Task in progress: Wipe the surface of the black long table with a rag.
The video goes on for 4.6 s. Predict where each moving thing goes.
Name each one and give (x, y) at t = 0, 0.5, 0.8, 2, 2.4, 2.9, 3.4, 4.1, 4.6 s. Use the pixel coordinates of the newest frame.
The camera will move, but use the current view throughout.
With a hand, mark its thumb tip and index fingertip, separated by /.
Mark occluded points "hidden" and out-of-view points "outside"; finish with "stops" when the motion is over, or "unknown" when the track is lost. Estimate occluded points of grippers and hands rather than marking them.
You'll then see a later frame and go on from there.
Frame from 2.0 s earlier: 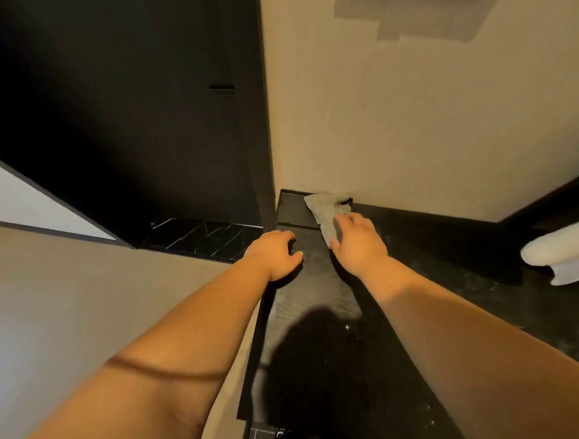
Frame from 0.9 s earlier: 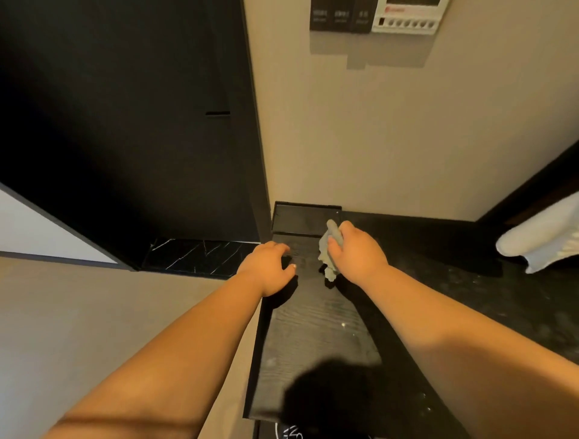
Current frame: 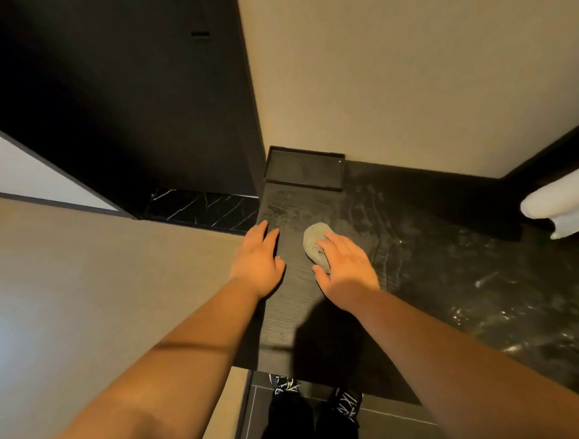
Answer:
gray cleaning rag: (318, 243) (311, 208) (289, 211) (286, 196) (278, 193) (285, 195) (305, 200) (310, 204) (270, 199)
left hand: (280, 254)/(273, 226) (279, 241)/(268, 213) (282, 241)/(268, 215) (283, 242)/(262, 214) (283, 244)/(262, 215) (281, 241)/(262, 214) (281, 241)/(262, 214) (280, 241)/(261, 213) (281, 239)/(255, 211)
right hand: (316, 267)/(320, 242) (310, 227)/(310, 201) (295, 233)/(282, 208) (291, 216)/(286, 192) (287, 208)/(280, 190) (292, 212)/(287, 191) (306, 218)/(305, 195) (309, 224)/(305, 199) (277, 220)/(261, 190)

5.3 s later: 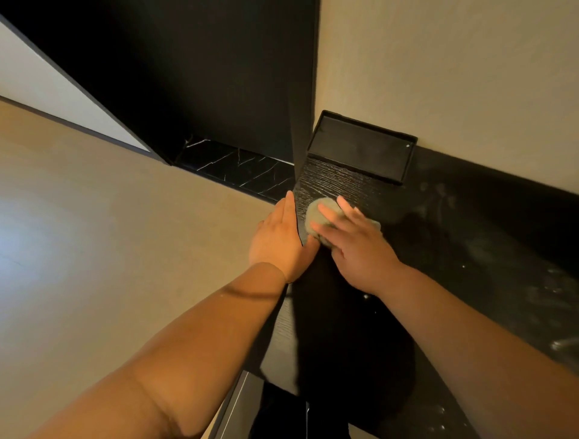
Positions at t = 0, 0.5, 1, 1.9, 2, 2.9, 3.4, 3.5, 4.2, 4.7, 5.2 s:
gray cleaning rag: (326, 218) (336, 231) (322, 237) (306, 212) (305, 210) (303, 231) (304, 236) (306, 219) (307, 226) (295, 236) (283, 252)
left hand: (318, 231)/(289, 189) (322, 236)/(291, 194) (295, 276)/(272, 234) (295, 274)/(273, 233) (294, 274)/(273, 233) (294, 274)/(273, 231) (294, 272)/(271, 231) (293, 273)/(272, 232) (294, 277)/(271, 235) (270, 301)/(256, 279) (270, 304)/(256, 282)
right hand: (334, 242)/(312, 221) (344, 255)/(319, 235) (333, 258)/(306, 234) (306, 237)/(289, 212) (302, 234)/(289, 207) (299, 254)/(286, 234) (304, 261)/(290, 240) (303, 240)/(291, 219) (300, 248)/(298, 218) (286, 260)/(283, 232) (279, 276)/(272, 244)

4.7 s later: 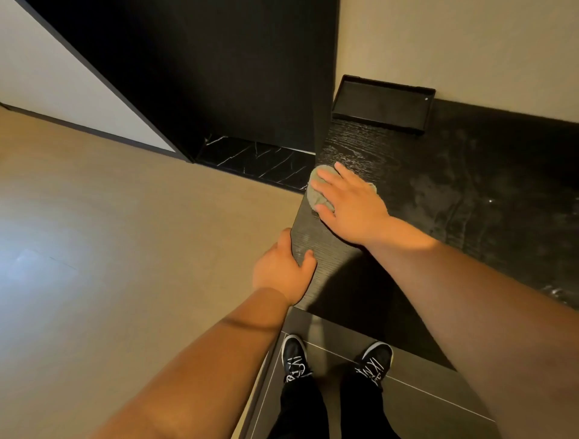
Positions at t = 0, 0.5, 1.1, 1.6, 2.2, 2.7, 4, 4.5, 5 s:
gray cleaning rag: (327, 186) (317, 201) (325, 204) (315, 220) (329, 228) (328, 260) (294, 290) (323, 287) (358, 287)
left hand: (308, 247)/(292, 231) (308, 250)/(292, 233) (312, 252)/(297, 235) (287, 271)/(287, 252) (278, 275)/(287, 260) (283, 275)/(289, 260) (274, 311)/(286, 258) (310, 289)/(306, 244) (323, 293)/(310, 243)
right hand: (320, 208)/(315, 185) (315, 222)/(306, 195) (319, 223)/(314, 198) (309, 238)/(304, 213) (319, 245)/(319, 219) (316, 276)/(321, 248) (294, 318)/(282, 289) (311, 314)/(308, 281) (345, 310)/(346, 277)

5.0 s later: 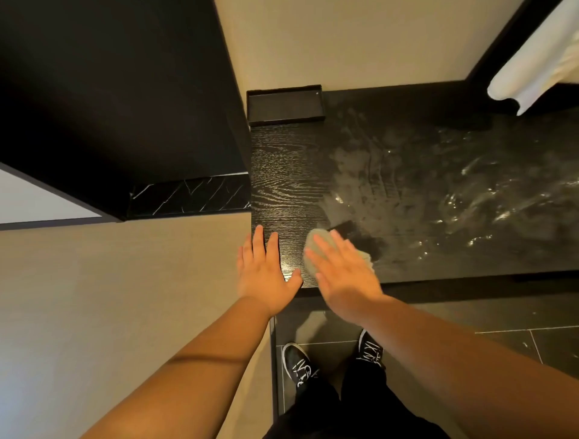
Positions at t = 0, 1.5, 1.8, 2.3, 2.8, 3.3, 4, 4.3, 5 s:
gray cleaning rag: (324, 251) (386, 232) (331, 246) (324, 237) (325, 239) (324, 227) (330, 206) (334, 217) (340, 252)
left hand: (298, 268)/(272, 232) (309, 244)/(289, 215) (309, 244)/(289, 216) (308, 244)/(291, 215) stops
right hand: (321, 273)/(311, 248) (382, 250)/(377, 226) (325, 268)/(315, 242) (322, 258)/(310, 234) (325, 260)/(313, 237) (322, 246)/(311, 224) (330, 226)/(318, 205) (329, 239)/(320, 213) (340, 275)/(327, 249)

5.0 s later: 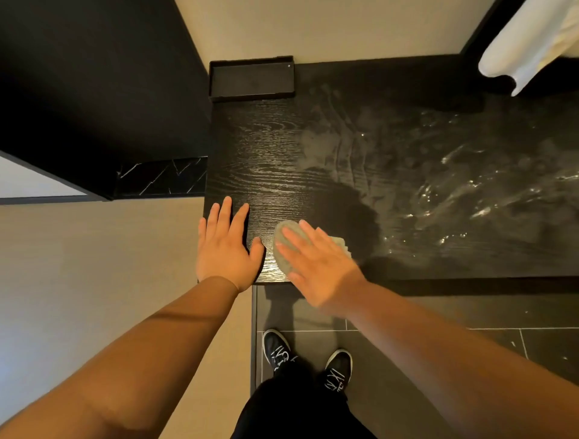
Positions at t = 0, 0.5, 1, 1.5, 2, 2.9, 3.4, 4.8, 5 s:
gray cleaning rag: (295, 245) (333, 238) (380, 237) (389, 217) (389, 192) (315, 199) (306, 196) (320, 148) (308, 156)
left hand: (256, 235)/(243, 204) (255, 235)/(243, 204) (257, 233)/(242, 203) (287, 220)/(273, 192) (286, 221)/(272, 192) (288, 222)/(272, 192) (286, 223)/(272, 192) (272, 173)/(263, 148) (271, 172)/(263, 148)
right hand: (292, 270)/(282, 241) (325, 256)/(321, 228) (365, 256)/(369, 225) (379, 235)/(383, 209) (380, 212)/(385, 185) (312, 220)/(305, 193) (303, 220)/(295, 195) (314, 168)/(310, 149) (305, 176)/(299, 155)

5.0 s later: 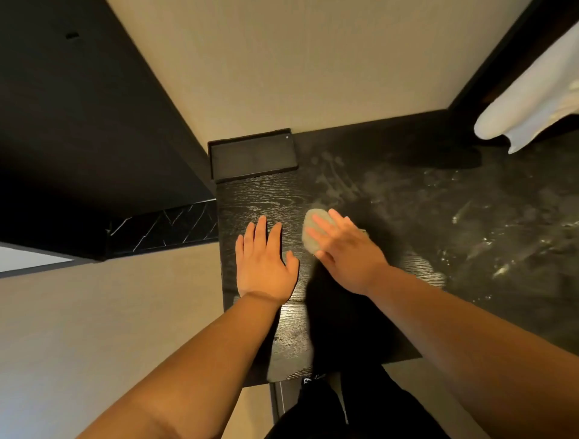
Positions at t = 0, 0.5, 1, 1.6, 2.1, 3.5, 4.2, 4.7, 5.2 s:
gray cleaning rag: (321, 230) (327, 228) (316, 213) (318, 194) (320, 176) (332, 209) (385, 178) (396, 157) (369, 157)
left hand: (287, 253)/(274, 226) (289, 253)/(275, 227) (294, 215)/(281, 190) (292, 219)/(280, 192) (292, 218)/(281, 191) (294, 216)/(281, 190) (341, 184)/(330, 163) stops
right hand: (322, 252)/(312, 228) (328, 249)/(317, 228) (313, 236)/(305, 219) (317, 213)/(314, 196) (317, 198)/(312, 178) (329, 235)/(322, 210) (378, 199)/(378, 171) (394, 173)/(386, 148) (372, 173)/(358, 151)

